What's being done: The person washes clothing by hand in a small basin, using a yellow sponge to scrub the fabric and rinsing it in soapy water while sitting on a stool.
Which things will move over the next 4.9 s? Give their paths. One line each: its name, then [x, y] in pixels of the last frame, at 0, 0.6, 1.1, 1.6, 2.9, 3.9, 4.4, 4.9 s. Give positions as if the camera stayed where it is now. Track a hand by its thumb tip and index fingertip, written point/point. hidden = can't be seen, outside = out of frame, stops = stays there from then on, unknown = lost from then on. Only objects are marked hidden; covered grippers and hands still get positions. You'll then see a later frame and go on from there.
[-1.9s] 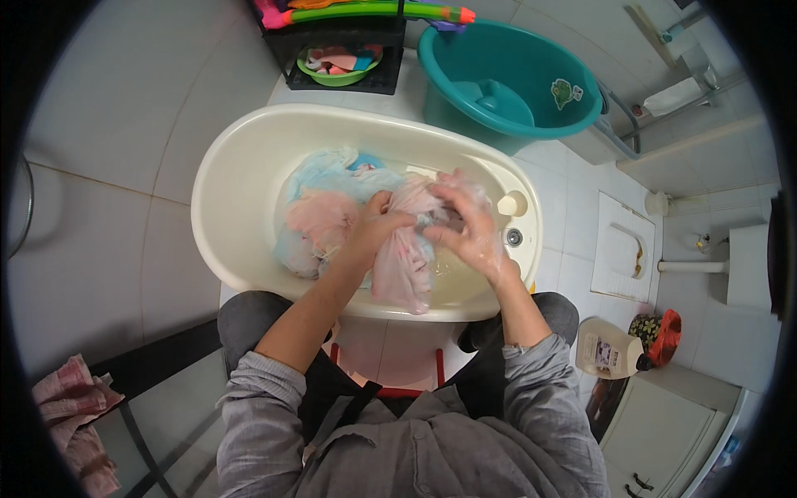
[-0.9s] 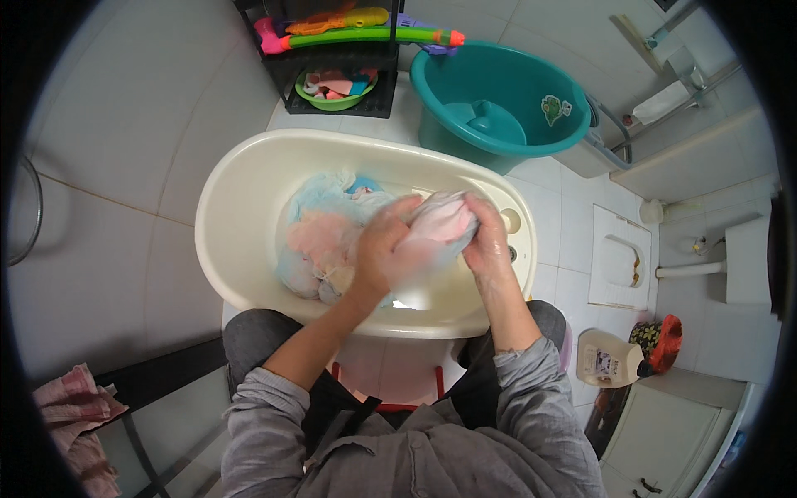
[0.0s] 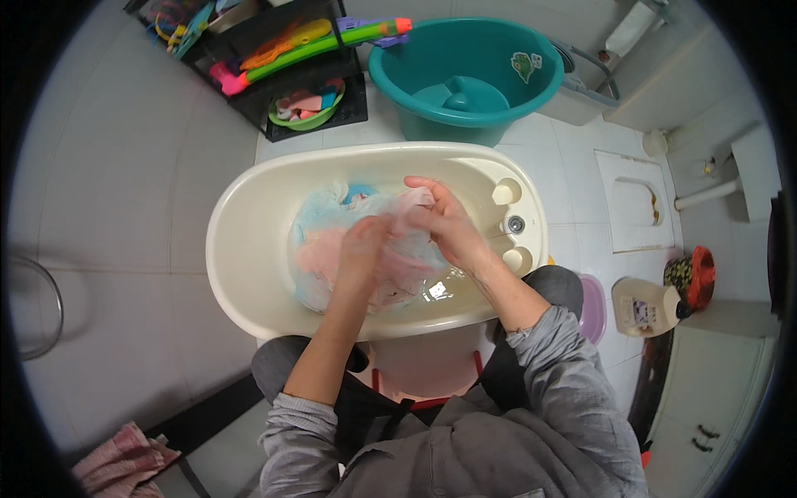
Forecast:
pink garment with pale blue trim: [405, 243] [414, 220] [392, 254] [376, 256] [401, 233] [392, 276] [408, 257] [426, 274]
left hand: [387, 222]/[390, 221] [390, 256]/[381, 235] [395, 232]/[382, 223] [338, 213]/[333, 214] [385, 262]/[376, 245] [384, 242]/[379, 255] [377, 206]/[358, 192] [443, 288]/[447, 265]
right hand: [413, 207]/[402, 201] [435, 183]/[431, 178] [405, 210]/[392, 226] [382, 231]/[384, 237] [430, 191]/[427, 190] [397, 230]/[393, 239] [394, 229]/[388, 214] [401, 248]/[390, 241]

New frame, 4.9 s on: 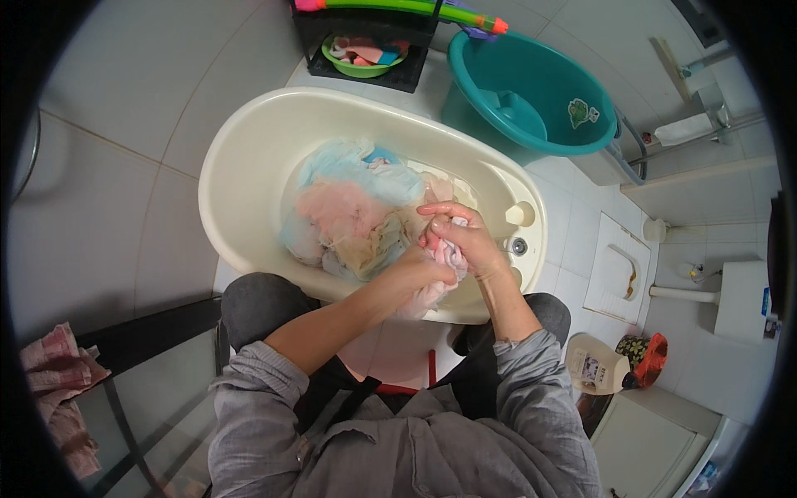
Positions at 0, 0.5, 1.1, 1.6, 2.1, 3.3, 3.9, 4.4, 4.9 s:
pink garment with pale blue trim: [441, 261] [434, 233] [429, 208] [446, 238] [448, 233] [460, 215] [455, 213] [449, 231] [458, 207]
light blue and peach garment: [346, 193] [346, 193] [346, 193] [346, 193] [346, 193] [346, 193] [346, 193] [395, 191] [387, 195]
left hand: [449, 280]/[458, 261] [445, 251]/[444, 243] [395, 185]/[384, 169] [421, 282]/[435, 247] [428, 251]/[435, 237] [434, 229]/[447, 210] [422, 220]/[439, 199] [405, 235]/[402, 220] [378, 224]/[367, 208]
right hand: [431, 227]/[420, 216] [423, 205]/[423, 195] [473, 211]/[476, 198] [440, 268]/[461, 242] [440, 252]/[447, 234] [435, 236]/[451, 218] [438, 236]/[447, 222] [443, 249]/[455, 242] [395, 262]/[408, 245]

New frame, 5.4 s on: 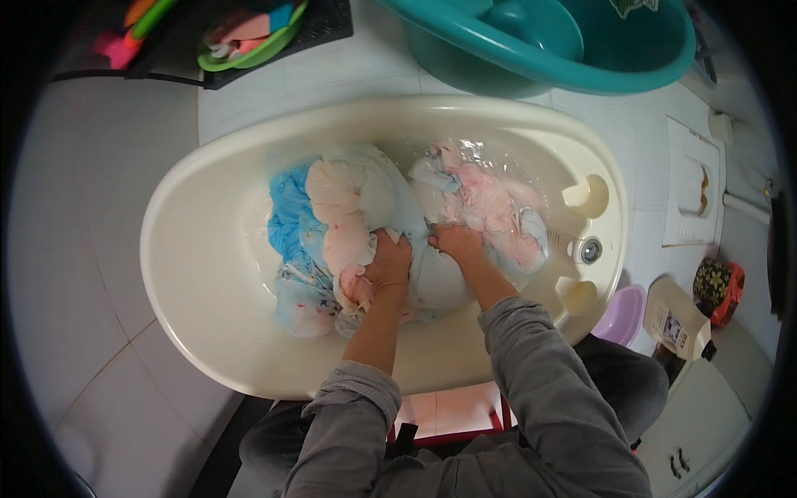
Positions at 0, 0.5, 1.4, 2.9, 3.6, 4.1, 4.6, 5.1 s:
light blue and peach garment: [380, 224] [386, 240] [452, 238] stops
pale pink printed garment: [355, 289] [371, 309] [397, 253] [356, 390] [366, 256] [388, 224] [380, 265] [374, 243]
bright blue patterned garment: [296, 230] [296, 230] [300, 238] [182, 394] [275, 279] [289, 215] [307, 265] [307, 265]
left hand: [397, 239]/[373, 226] [440, 295]/[427, 282] [371, 242]/[318, 213] [216, 370]/[200, 320] [353, 283]/[313, 253] [364, 232]/[358, 221] [331, 310]/[318, 307] [400, 269]/[391, 242]
right hand: [431, 245]/[438, 236] [368, 263]/[378, 203] [424, 287]/[442, 245] [502, 383]/[482, 363] [401, 310]/[408, 273] [386, 258]/[395, 239] [433, 296]/[445, 272] [415, 274]/[415, 246]

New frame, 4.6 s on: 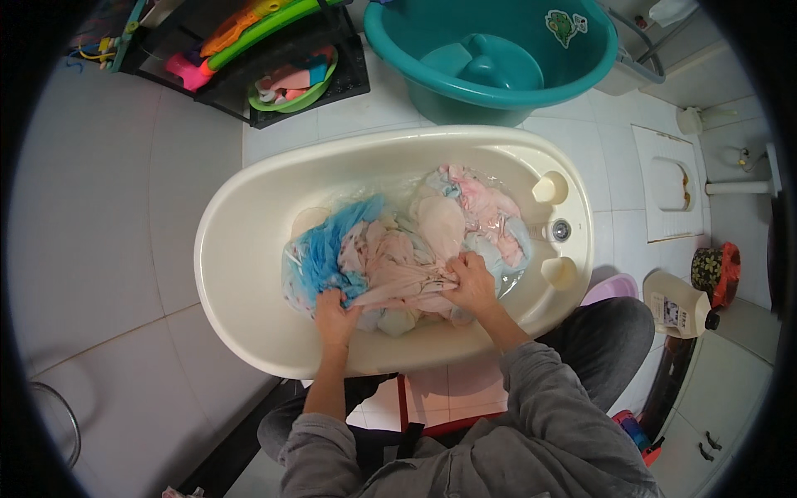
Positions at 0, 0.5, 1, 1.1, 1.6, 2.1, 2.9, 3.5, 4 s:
light blue and peach garment: [448, 234] [448, 234] [448, 234] [448, 234] [448, 234] [448, 234] [456, 267] [429, 267] [479, 282]
pale pink printed garment: [396, 268] [391, 247] [420, 262] [424, 267] [424, 323] [328, 372] [415, 315] stops
left hand: [354, 307]/[343, 303] [412, 272]/[405, 249] [396, 247]/[393, 234] [395, 256]/[390, 245] [308, 296]/[332, 299] [156, 315]/[164, 303] [464, 316]/[465, 313] [383, 323]/[380, 330] [431, 286]/[428, 276]
right hand: [440, 291]/[449, 269] [425, 275]/[424, 252] [418, 247]/[420, 239] [416, 256]/[420, 244] [439, 278]/[443, 273] [428, 300]/[428, 286] [449, 271]/[447, 260] [468, 277]/[466, 262] [539, 260]/[527, 244]

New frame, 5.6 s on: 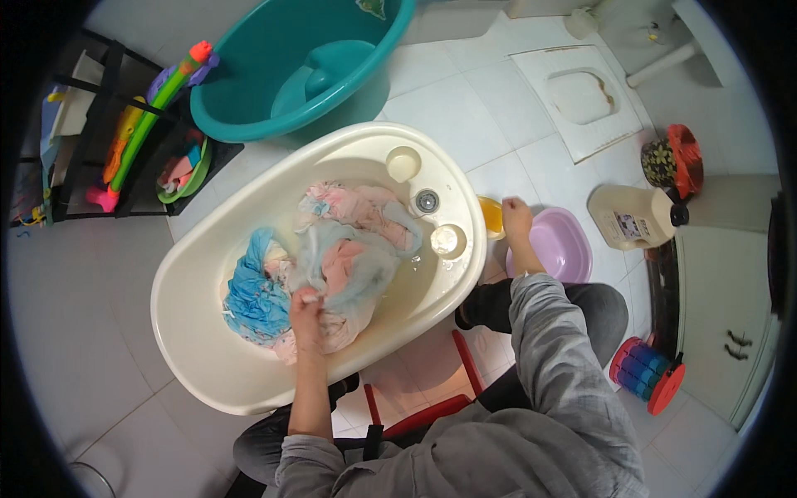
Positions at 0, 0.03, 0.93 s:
right hand: [505, 204]/[507, 202] [499, 212]/[502, 209] [487, 227]/[493, 218]

